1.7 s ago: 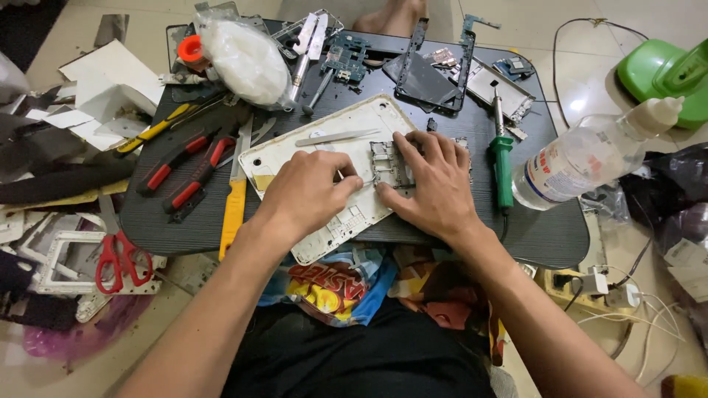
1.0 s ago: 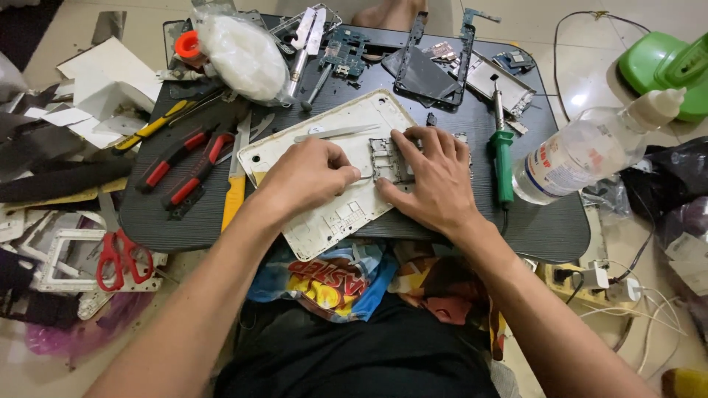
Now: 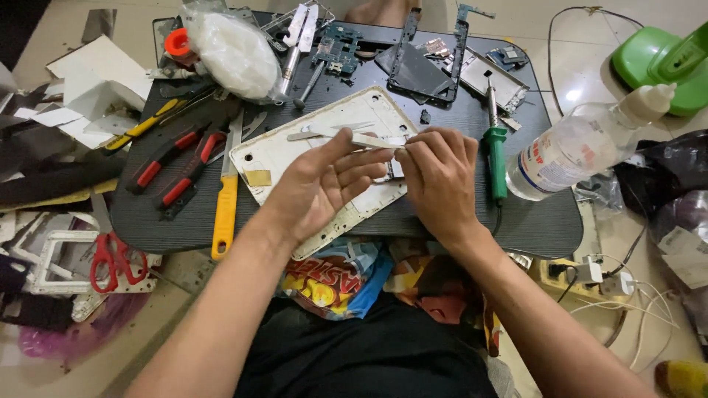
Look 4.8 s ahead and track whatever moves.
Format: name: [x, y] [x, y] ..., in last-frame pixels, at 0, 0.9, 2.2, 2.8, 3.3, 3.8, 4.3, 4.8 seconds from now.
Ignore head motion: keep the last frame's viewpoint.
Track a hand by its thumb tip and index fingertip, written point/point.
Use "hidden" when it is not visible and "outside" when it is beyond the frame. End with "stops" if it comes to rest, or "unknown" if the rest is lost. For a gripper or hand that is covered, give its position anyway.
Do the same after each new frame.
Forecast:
flat metal tweezers: [360, 138] [329, 152] [328, 150] [327, 149] [327, 148] [330, 151] [348, 172] [356, 175]
left hand: [340, 129]/[370, 142] [364, 161]/[356, 162] [361, 155]/[353, 157] [362, 154]/[352, 157] [362, 152]/[350, 155] [361, 154]/[351, 156] [336, 149]/[361, 143] [342, 134]/[348, 126]
right hand: [394, 147]/[396, 154] [375, 183]/[374, 138] [374, 180]/[372, 137] [372, 180]/[371, 137] [372, 179]/[371, 136] [373, 180]/[372, 138] [403, 99]/[411, 77] [421, 84]/[413, 80]

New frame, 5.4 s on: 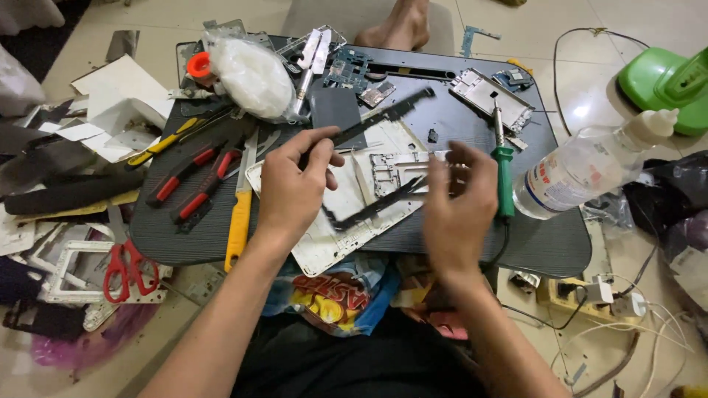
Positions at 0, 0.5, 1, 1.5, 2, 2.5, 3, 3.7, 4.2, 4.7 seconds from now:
black plastic U-shaped device frame: [374, 161] [372, 161] [375, 119] [371, 131] [374, 163] [372, 172] [387, 169] [390, 113] [436, 120] [483, 95]
left hand: [326, 146]/[339, 134] [323, 129]/[324, 115] [317, 142]/[320, 140] [305, 127]/[320, 147] [306, 142]/[304, 143] [310, 148]/[308, 146] [328, 155]/[332, 172] [359, 167]/[364, 173] [429, 194]/[435, 206] [472, 210]/[468, 215]
right hand: [437, 156]/[454, 143] [441, 178]/[440, 162] [441, 167]/[435, 159] [435, 172]/[429, 166] [468, 173]/[458, 172] [455, 174]/[466, 144] [447, 148]/[432, 159] [375, 206]/[372, 167] [437, 166]/[426, 168] [499, 140]/[485, 140]

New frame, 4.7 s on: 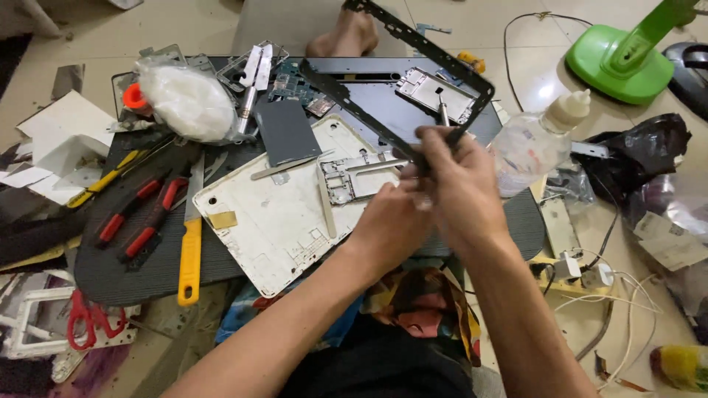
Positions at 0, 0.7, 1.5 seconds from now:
black plastic U-shaped device frame: [404, 88] [427, 66] [381, 115]
green soldering iron: [449, 135] [423, 156] [243, 169]
left hand: [424, 202]/[424, 207] [430, 195]/[436, 193] [238, 185]/[223, 175]
right hand: [432, 130]/[424, 132] [417, 142]/[422, 122] [394, 169]/[389, 166]

